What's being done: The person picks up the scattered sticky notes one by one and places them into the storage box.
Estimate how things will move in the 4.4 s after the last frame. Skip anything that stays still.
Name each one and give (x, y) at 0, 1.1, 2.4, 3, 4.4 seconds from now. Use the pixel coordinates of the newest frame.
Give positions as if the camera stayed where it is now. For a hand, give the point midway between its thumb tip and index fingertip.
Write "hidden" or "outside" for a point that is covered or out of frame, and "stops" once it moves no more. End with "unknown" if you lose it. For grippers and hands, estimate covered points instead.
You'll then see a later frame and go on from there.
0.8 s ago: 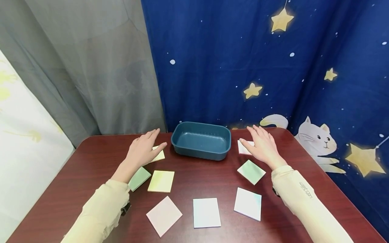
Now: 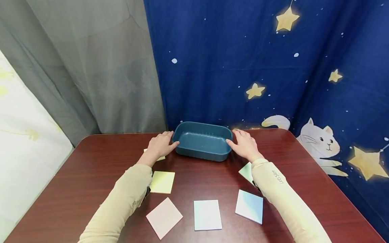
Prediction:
teal plastic storage box: (202, 141) (204, 142) (207, 155) (208, 161) (209, 162)
left hand: (172, 137) (174, 144) (177, 167) (177, 175) (180, 161)
right hand: (227, 136) (227, 142) (234, 154) unknown

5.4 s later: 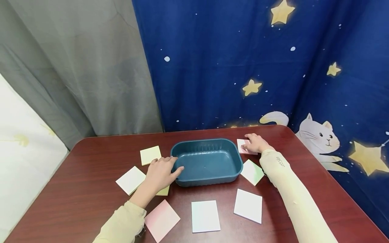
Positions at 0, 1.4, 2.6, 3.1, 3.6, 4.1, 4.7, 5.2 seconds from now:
pink sticky note pad: (247, 146) (248, 147) (249, 146) (253, 141) (250, 134) (241, 132) (231, 139) (222, 151)
right hand: (241, 141) (243, 146) (248, 140) (252, 133) (248, 126) (239, 124) (227, 132) (219, 143)

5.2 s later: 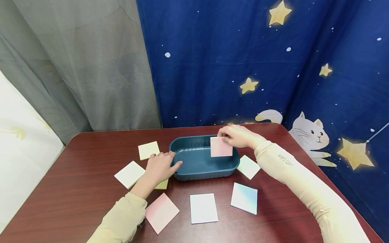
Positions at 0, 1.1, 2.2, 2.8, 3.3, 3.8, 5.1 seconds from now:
pink sticky note pad: (221, 146) (219, 159) stops
right hand: (217, 139) (214, 150) (212, 153) (211, 154) (212, 154) (216, 145) (239, 148)

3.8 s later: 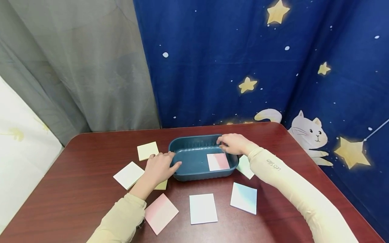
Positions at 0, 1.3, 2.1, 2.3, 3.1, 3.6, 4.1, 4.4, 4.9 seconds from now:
right hand: (216, 145) (239, 148) (242, 156) (241, 158) (240, 161) stops

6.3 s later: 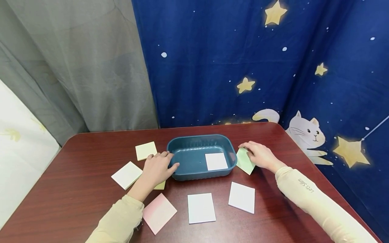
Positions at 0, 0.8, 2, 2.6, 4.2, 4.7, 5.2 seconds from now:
green sticky note pad: (245, 161) (250, 150) (239, 141) (230, 141) (220, 156) stops
right hand: (240, 150) (246, 139) (234, 129) (224, 130) (211, 146) stops

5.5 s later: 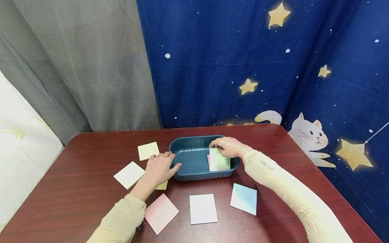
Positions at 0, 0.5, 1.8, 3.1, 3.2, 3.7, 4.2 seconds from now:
right hand: (211, 148) (211, 150) (213, 150) (221, 145) (222, 145) (229, 147) (231, 152)

